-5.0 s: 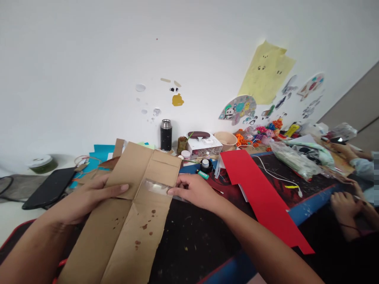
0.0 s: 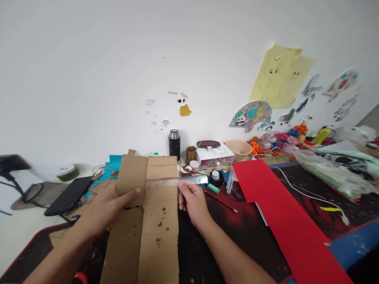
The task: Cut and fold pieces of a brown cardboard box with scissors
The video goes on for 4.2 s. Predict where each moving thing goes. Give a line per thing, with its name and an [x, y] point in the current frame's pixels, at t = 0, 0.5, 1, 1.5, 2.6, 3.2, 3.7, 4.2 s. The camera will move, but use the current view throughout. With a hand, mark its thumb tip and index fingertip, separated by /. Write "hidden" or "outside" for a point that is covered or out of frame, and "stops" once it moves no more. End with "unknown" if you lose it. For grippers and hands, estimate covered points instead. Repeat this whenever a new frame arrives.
large flattened brown cardboard box piece with stains: [142, 226] [142, 227] [143, 226] [143, 226] [101, 234] [121, 239] [106, 233] [122, 231]
clear plastic ruler: [176, 181] [177, 181] [177, 181] [177, 181] [176, 254] [171, 259] stops
left hand: [144, 186]/[146, 185] [144, 187]/[145, 186] [144, 186]/[145, 185] [144, 187]/[145, 186] [108, 182]/[114, 181] [133, 192]/[140, 189] unknown
right hand: [178, 180]/[180, 199] [178, 180]/[179, 197] [178, 180]/[179, 196] [178, 181]/[179, 196] [174, 252]/[182, 269] [173, 196]/[170, 199] [132, 207]/[134, 183] [154, 197]/[148, 184]

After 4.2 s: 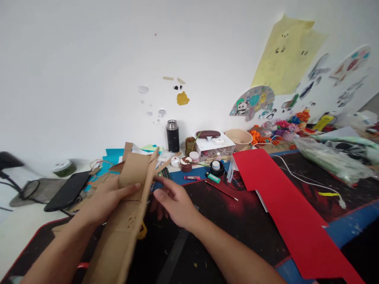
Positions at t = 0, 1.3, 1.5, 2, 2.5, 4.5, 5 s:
large flattened brown cardboard box piece with stains: [123, 225] [130, 226] [124, 232] [117, 242] [115, 245] [93, 186] [96, 180]
left hand: [143, 180]/[141, 180] [135, 187]/[144, 180] [136, 196]/[145, 183] [139, 203]/[144, 203] unknown
right hand: [153, 190]/[147, 177] [169, 176]/[167, 176] [172, 175]/[177, 162] [167, 187]/[169, 176] [171, 185]/[170, 188] [166, 181]/[168, 183] [166, 179]/[167, 184]

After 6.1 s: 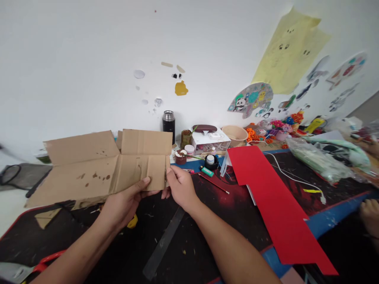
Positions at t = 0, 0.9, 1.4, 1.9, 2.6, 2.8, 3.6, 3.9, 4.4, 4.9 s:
large flattened brown cardboard box piece with stains: [102, 165] [97, 154] [102, 157] [97, 158] [74, 136] [60, 139] outside outside [31, 174] [33, 179]
left hand: [155, 176]/[151, 161] [146, 173]/[144, 165] unknown
right hand: [164, 167]/[163, 178] [160, 169]/[164, 172] [159, 170]/[162, 175] [161, 169]/[161, 174] [158, 173]/[158, 177] [161, 169]/[161, 177] [156, 175]/[157, 182] [153, 180]/[154, 187] [151, 185]/[151, 192] [150, 187]/[150, 193]

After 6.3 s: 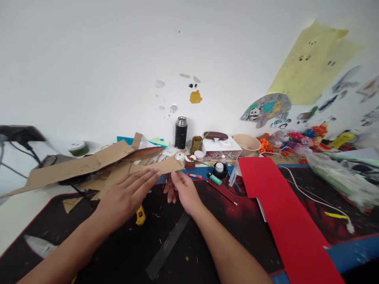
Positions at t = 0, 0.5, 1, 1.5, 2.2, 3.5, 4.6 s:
small creased brown cardboard rectangle: [161, 167] [169, 164] [164, 167] [163, 169] [144, 162] [154, 167] [164, 181]
left hand: [144, 187]/[161, 174] [145, 168]/[143, 151] [153, 172]/[149, 178] [147, 168]/[149, 169] [151, 174]/[146, 175] [149, 170]/[145, 179] [151, 172]/[148, 177]
right hand: [171, 171]/[166, 180] [180, 166]/[176, 174] [174, 170]/[172, 179] [169, 172]/[174, 187] [170, 173]/[165, 184] [163, 178]/[166, 187] [184, 166]/[179, 180]

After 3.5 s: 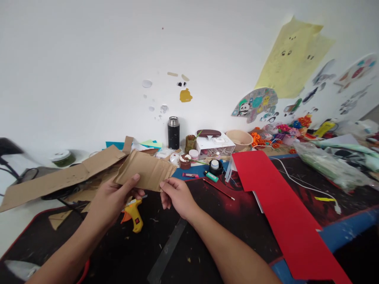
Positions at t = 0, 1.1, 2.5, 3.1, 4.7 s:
small creased brown cardboard rectangle: [146, 171] [156, 185] [160, 189] [162, 191] [159, 202]
left hand: [142, 175]/[139, 184] [144, 177]/[142, 182] [149, 180]/[145, 188] [155, 182]/[150, 191] [155, 188]/[157, 195]
right hand: [158, 181]/[162, 190] [179, 167]/[175, 181] [183, 165]/[172, 173] [175, 167]/[162, 176] [167, 177]/[158, 189]

